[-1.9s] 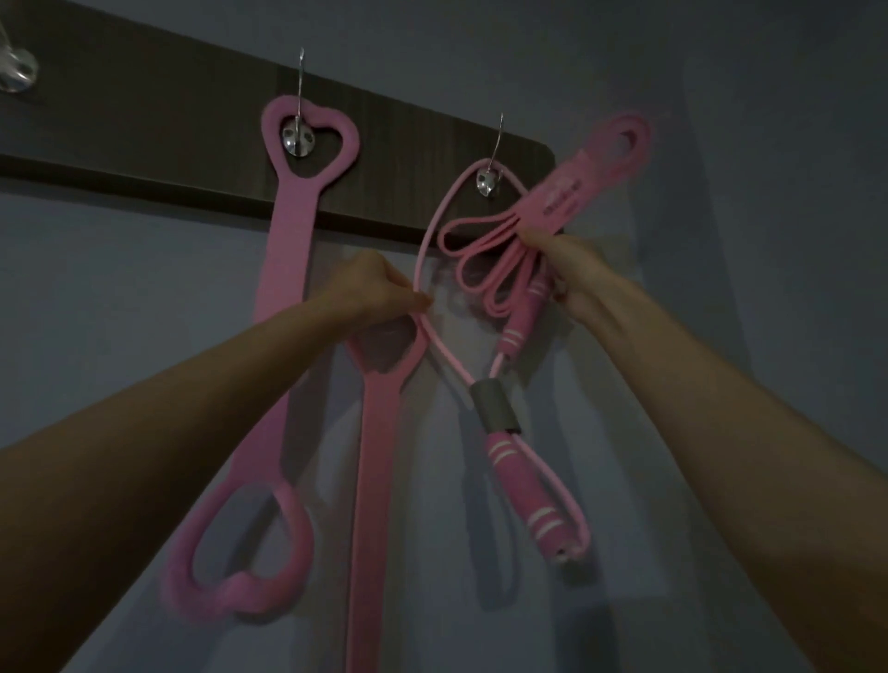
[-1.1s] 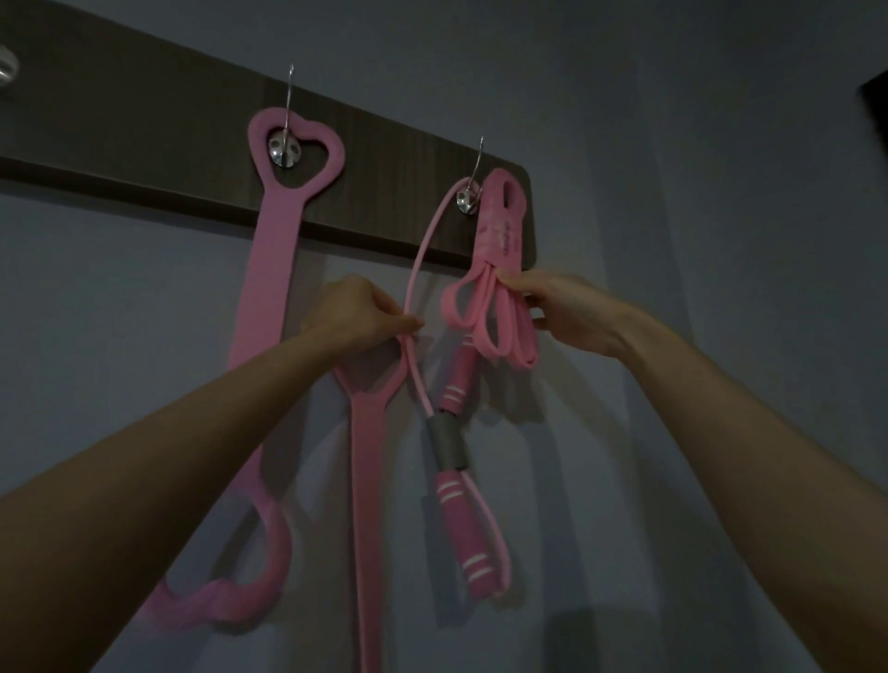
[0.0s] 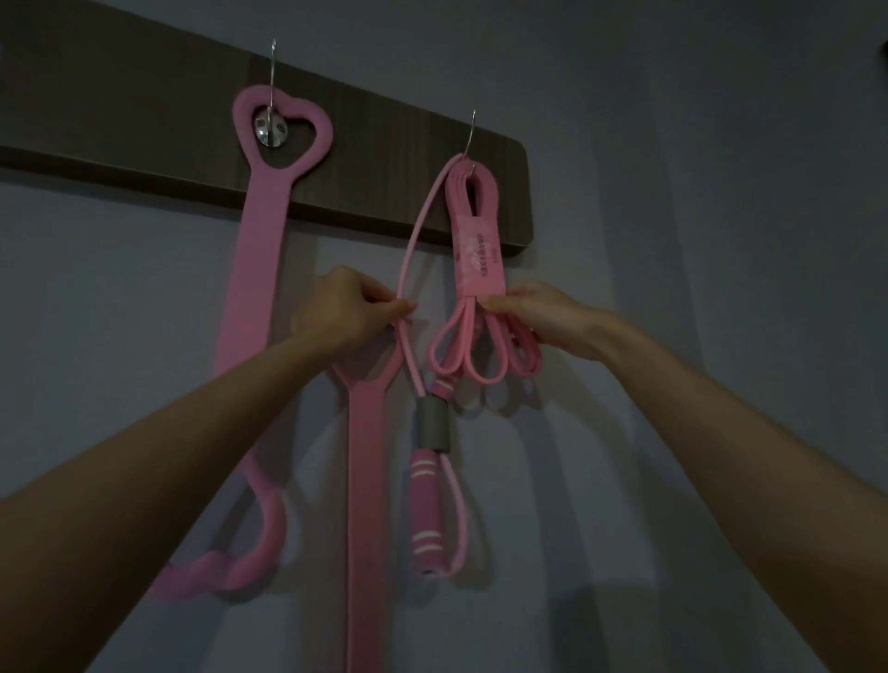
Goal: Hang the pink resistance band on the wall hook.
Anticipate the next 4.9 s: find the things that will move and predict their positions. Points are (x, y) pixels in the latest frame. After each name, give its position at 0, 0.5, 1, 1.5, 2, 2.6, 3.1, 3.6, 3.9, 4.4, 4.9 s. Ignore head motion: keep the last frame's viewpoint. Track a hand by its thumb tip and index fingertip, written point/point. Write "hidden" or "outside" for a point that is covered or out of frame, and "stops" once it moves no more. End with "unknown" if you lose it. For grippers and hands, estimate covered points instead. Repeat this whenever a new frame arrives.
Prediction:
bundled pink resistance band: (477, 268) (477, 269) (458, 269) stops
pink jump rope: (433, 422) (463, 430) stops
pink heart-handled resistance band: (366, 534) (346, 593) outside outside (112, 642) (212, 291) (254, 320) (261, 346) (206, 336) stops
left hand: (414, 298)/(402, 308) (404, 333)/(398, 331) (344, 366)/(379, 340) (200, 315)/(208, 275) (25, 182)/(26, 190) (157, 0)/(166, 14) (231, 110)/(228, 111) (218, 129)/(204, 111) (168, 124)/(154, 95) outside unknown
right hand: (478, 303)/(472, 322) (481, 335)/(483, 317) (451, 374)/(460, 351) (316, 342)/(312, 336) (221, 214)/(229, 211) (270, 22)/(272, 24) (307, 127)/(312, 121) (308, 156)/(329, 146) (305, 166)/(329, 160) (211, 321)/(237, 289) unknown

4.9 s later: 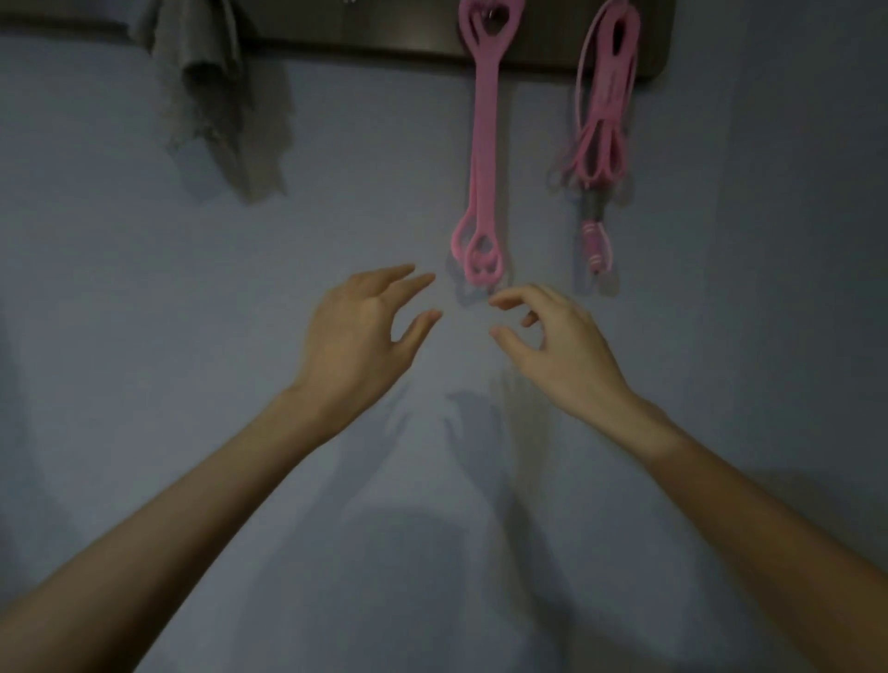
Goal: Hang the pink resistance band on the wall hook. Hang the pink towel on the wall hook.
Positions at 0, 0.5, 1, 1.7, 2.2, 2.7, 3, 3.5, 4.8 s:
pink towel: hidden outside outside outside outside outside outside (248, 569) (331, 347)
left hand: (433, 311)/(425, 274) (278, 561)/(279, 511) outside/(187, 671) outside outside outside outside (234, 514)/(242, 479) (243, 255)/(216, 194)
right hand: (494, 331)/(492, 305) (360, 587)/(353, 554) outside outside outside outside outside (233, 462)/(225, 457) (304, 172)/(300, 179)

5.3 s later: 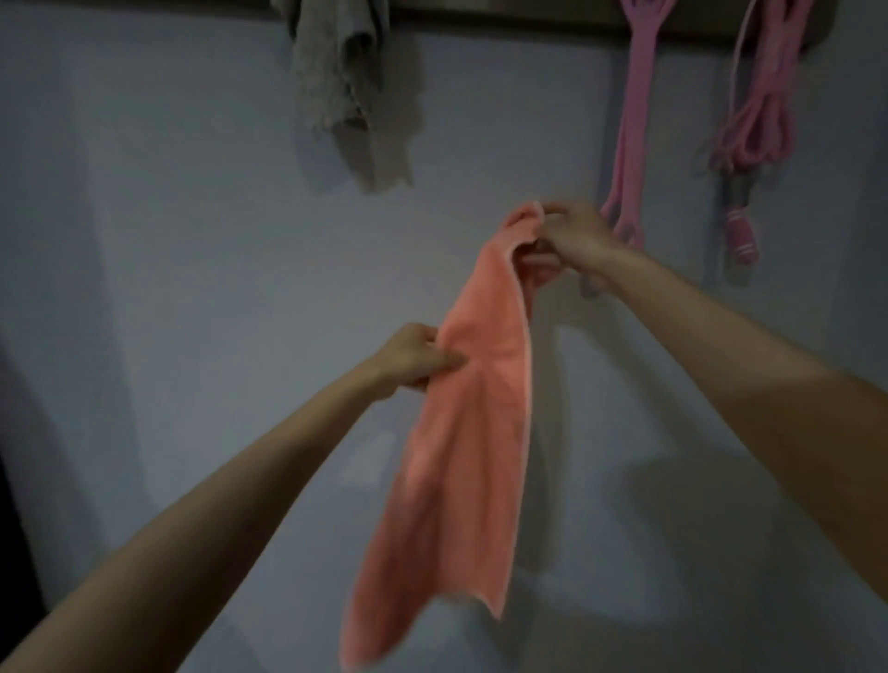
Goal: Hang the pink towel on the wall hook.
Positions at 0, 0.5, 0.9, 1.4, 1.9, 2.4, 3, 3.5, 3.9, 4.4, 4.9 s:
pink towel: (465, 430) (435, 478) (498, 374) (517, 422) (469, 427) (429, 479) (401, 451) (420, 426) (481, 369) (510, 260) (469, 642)
left hand: (463, 362)/(457, 370) (448, 320)/(457, 318) (467, 328)/(480, 277) (477, 373)/(481, 305) (449, 303)/(458, 287) (428, 320)/(443, 307) (396, 296)/(405, 281) (420, 249)/(423, 254) (458, 185)/(463, 195) (499, 73)/(495, 77) (471, 228)/(471, 231)
right hand: (530, 232)/(514, 228) (454, 383)/(480, 351) (541, 269)/(531, 264) (521, 263)/(507, 246) (513, 317)/(509, 294) (445, 348)/(457, 337) (460, 291)/(446, 285) (433, 251)/(433, 249) (468, 198)/(465, 200) (502, 111)/(500, 120) (466, 284)/(463, 290)

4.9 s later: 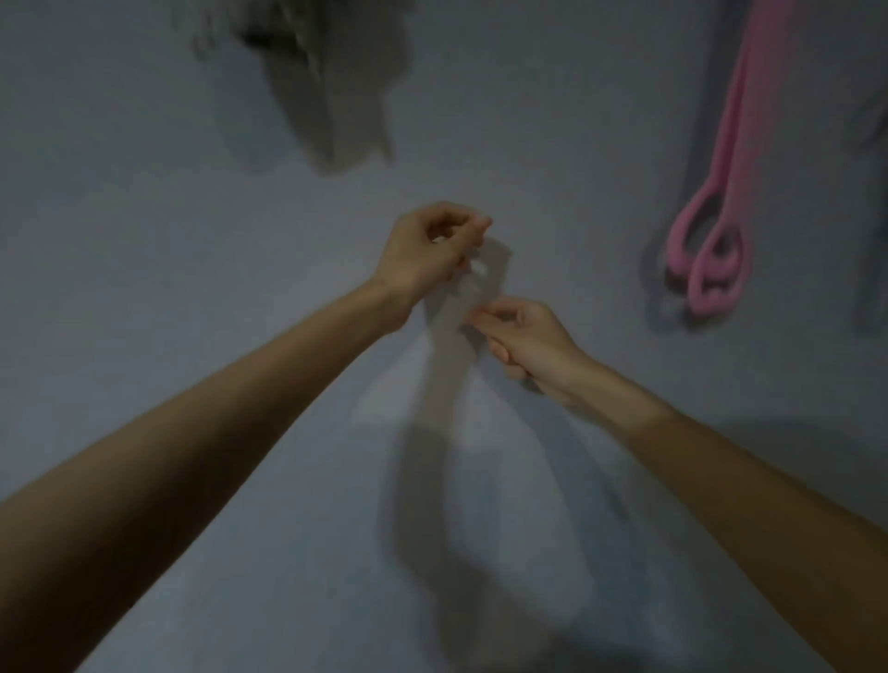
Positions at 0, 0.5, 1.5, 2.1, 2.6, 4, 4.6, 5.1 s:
pink towel: outside outside outside outside outside outside (557, 522) (505, 285)
left hand: (483, 223)/(482, 228) (396, 537)/(409, 524) outside outside outside (570, 620)/(577, 623) (626, 115)/(608, 131) outside
right hand: (473, 312)/(468, 323) (440, 550)/(442, 557) outside outside outside (623, 502)/(603, 487) (699, 39)/outside outside

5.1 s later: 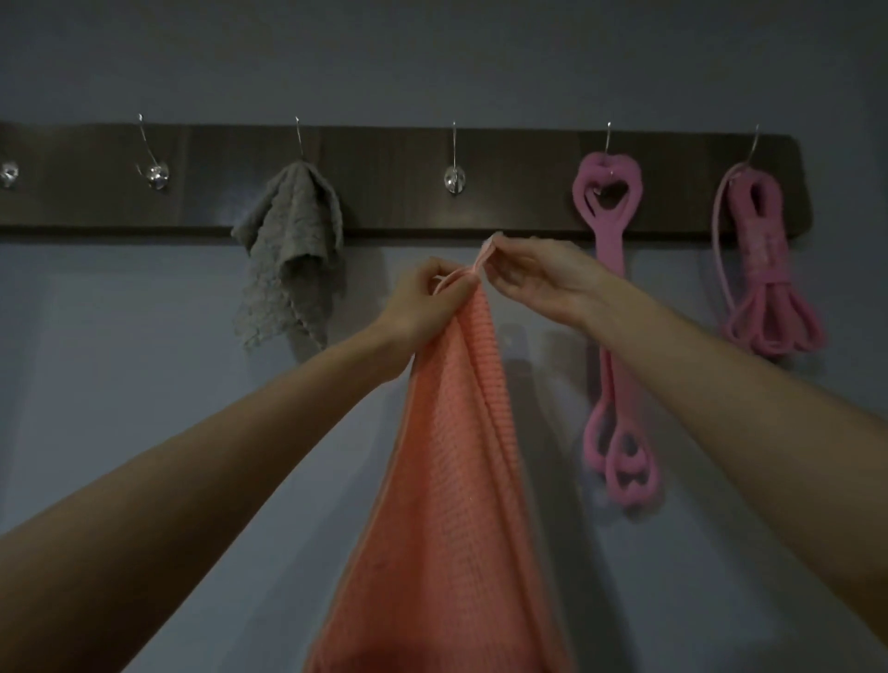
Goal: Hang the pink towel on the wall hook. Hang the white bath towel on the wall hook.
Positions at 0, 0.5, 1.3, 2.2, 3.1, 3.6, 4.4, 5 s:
pink towel: (447, 500) (442, 409) (439, 373) (452, 391) (463, 450) (448, 439) stops
left hand: (475, 273)/(475, 275) (454, 224)/(455, 226) (452, 197)/(451, 199) (454, 262)/(445, 261) (420, 439)/(398, 419) outside unknown
right hand: (491, 242)/(495, 238) (462, 193)/(494, 174) (456, 172)/(489, 143) (470, 204)/(487, 189) (514, 429)/(501, 388) outside unknown

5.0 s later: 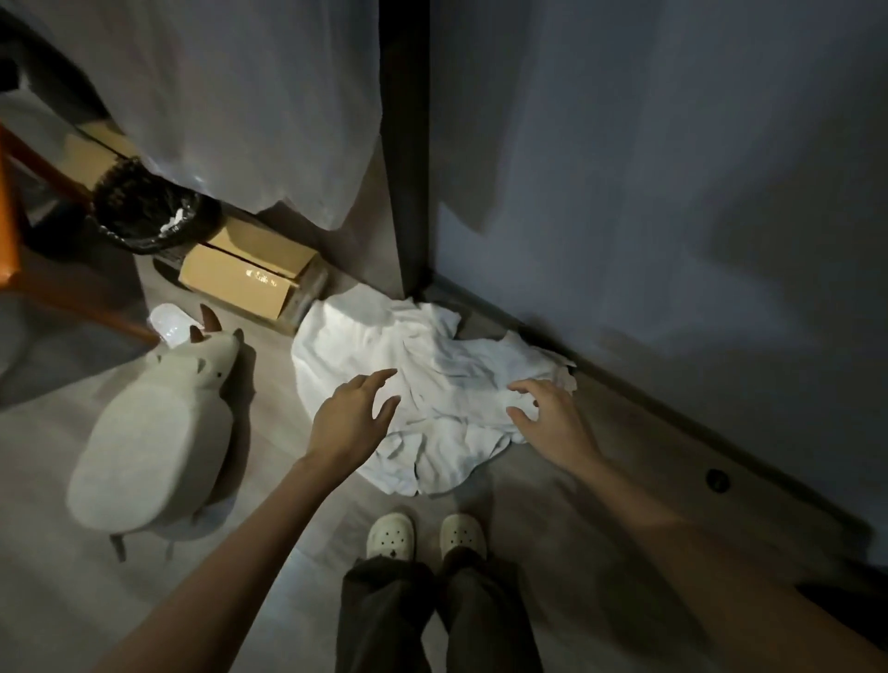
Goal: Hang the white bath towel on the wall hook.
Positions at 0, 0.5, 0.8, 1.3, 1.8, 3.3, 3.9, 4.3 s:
white bath towel: (423, 389) (423, 389) (417, 388) (415, 395) (494, 275) hidden hidden hidden
left hand: (395, 394)/(392, 365) (407, 436)/(406, 406) (395, 427)/(394, 417) (400, 355)/(406, 355) outside unknown
right hand: (505, 412)/(507, 393) (431, 431)/(431, 420) (414, 435)/(415, 432) (458, 344)/(452, 345) unknown

